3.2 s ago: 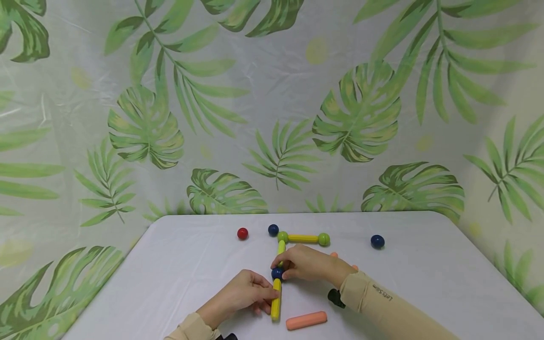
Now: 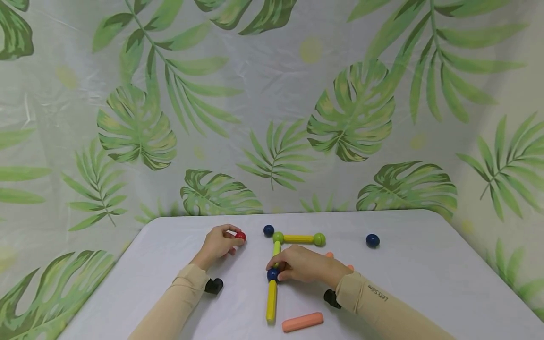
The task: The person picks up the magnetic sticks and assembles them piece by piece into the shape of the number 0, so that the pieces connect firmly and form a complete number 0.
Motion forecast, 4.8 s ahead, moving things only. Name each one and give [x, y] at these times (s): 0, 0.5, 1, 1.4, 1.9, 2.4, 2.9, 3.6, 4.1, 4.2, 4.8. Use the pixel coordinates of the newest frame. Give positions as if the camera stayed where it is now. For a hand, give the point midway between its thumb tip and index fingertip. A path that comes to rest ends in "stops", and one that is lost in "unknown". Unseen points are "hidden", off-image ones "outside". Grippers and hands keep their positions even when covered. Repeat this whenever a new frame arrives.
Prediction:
red magnetic ball: [241, 237] [245, 246] [251, 260] [254, 273] [260, 295] [260, 309] [259, 321] [260, 331] [264, 331] stops
left hand: [247, 236] [252, 245] [258, 258] [261, 271] [266, 291] [268, 306] [266, 317] [267, 328] [269, 327] stops

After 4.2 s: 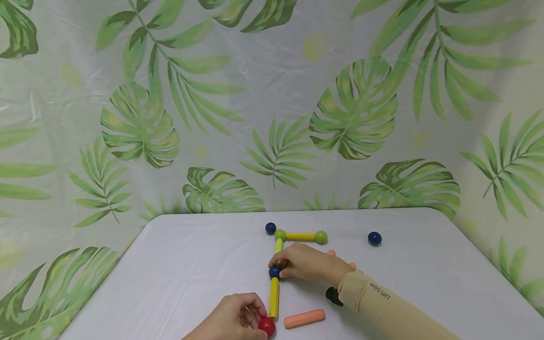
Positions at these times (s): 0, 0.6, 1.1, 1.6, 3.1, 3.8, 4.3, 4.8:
salmon-pink magnetic stick: [304, 318] [304, 318] [304, 318] [304, 318] [305, 332] [302, 336] stops
right hand: [279, 271] [279, 272] [287, 267] [309, 291] [321, 332] [320, 336] stops

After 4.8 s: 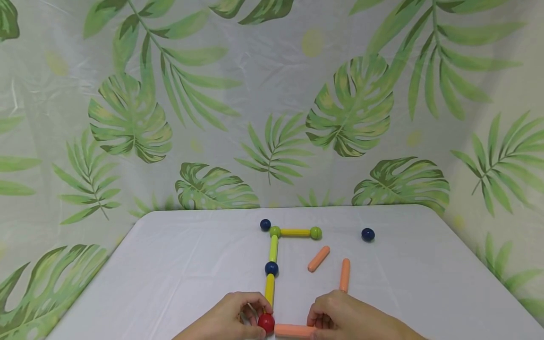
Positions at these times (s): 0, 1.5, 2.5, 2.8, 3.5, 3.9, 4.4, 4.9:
dark blue magnetic ball: [265, 225] [265, 225] [265, 225] [264, 224] [271, 218] [288, 224] [308, 249] [327, 280]
right hand: [313, 330] [297, 239] [264, 217] [263, 222] [270, 218] [287, 224] [308, 248] [326, 279]

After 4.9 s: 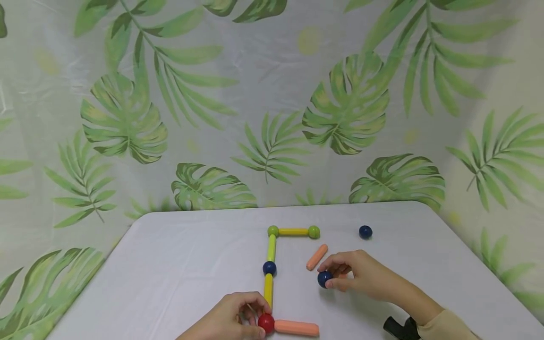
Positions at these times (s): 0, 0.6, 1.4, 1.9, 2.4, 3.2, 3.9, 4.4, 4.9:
dark blue magnetic ball: [326, 279] [334, 317] [330, 332] stops
left hand: [272, 321] [273, 321] [273, 321] [273, 321] [273, 321] [291, 313] [302, 325] stops
right hand: [324, 277] [333, 315] [330, 330] [329, 329] [329, 325] [327, 262] [320, 249] [313, 248] [312, 249]

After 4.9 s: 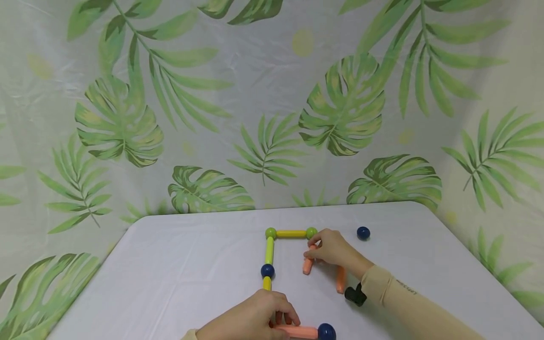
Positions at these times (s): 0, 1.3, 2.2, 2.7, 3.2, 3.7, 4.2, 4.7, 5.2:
salmon-pink magnetic stick: [309, 260] [311, 263] [322, 284] [325, 297] [324, 299] [323, 299] [323, 299] [324, 299] [324, 295]
left hand: [298, 328] [298, 328] [299, 328] [299, 329] [299, 330] [299, 329] [299, 329] [308, 324] [326, 323]
right hand: [310, 250] [309, 252] [319, 270] [322, 280] [322, 285] [321, 285] [322, 286] [324, 283] [340, 255]

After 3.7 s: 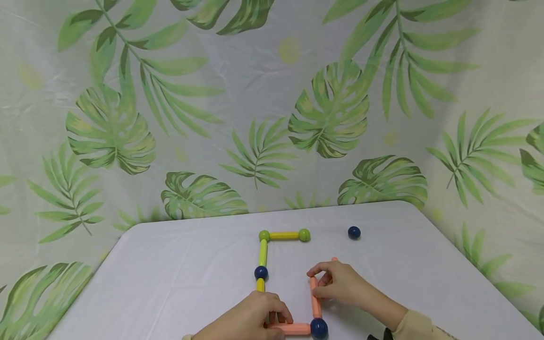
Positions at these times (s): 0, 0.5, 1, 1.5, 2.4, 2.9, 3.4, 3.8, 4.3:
dark blue magnetic ball: [354, 232] [354, 232] [354, 232] [354, 232] [354, 232] [354, 231] [353, 232] [343, 234] [327, 243]
left hand: [292, 328] [293, 327] [301, 322] [318, 320] [327, 325] stops
right hand: [313, 284] [314, 285] [316, 282] [331, 254] [359, 226] [357, 228] [355, 229] [344, 234] [329, 243]

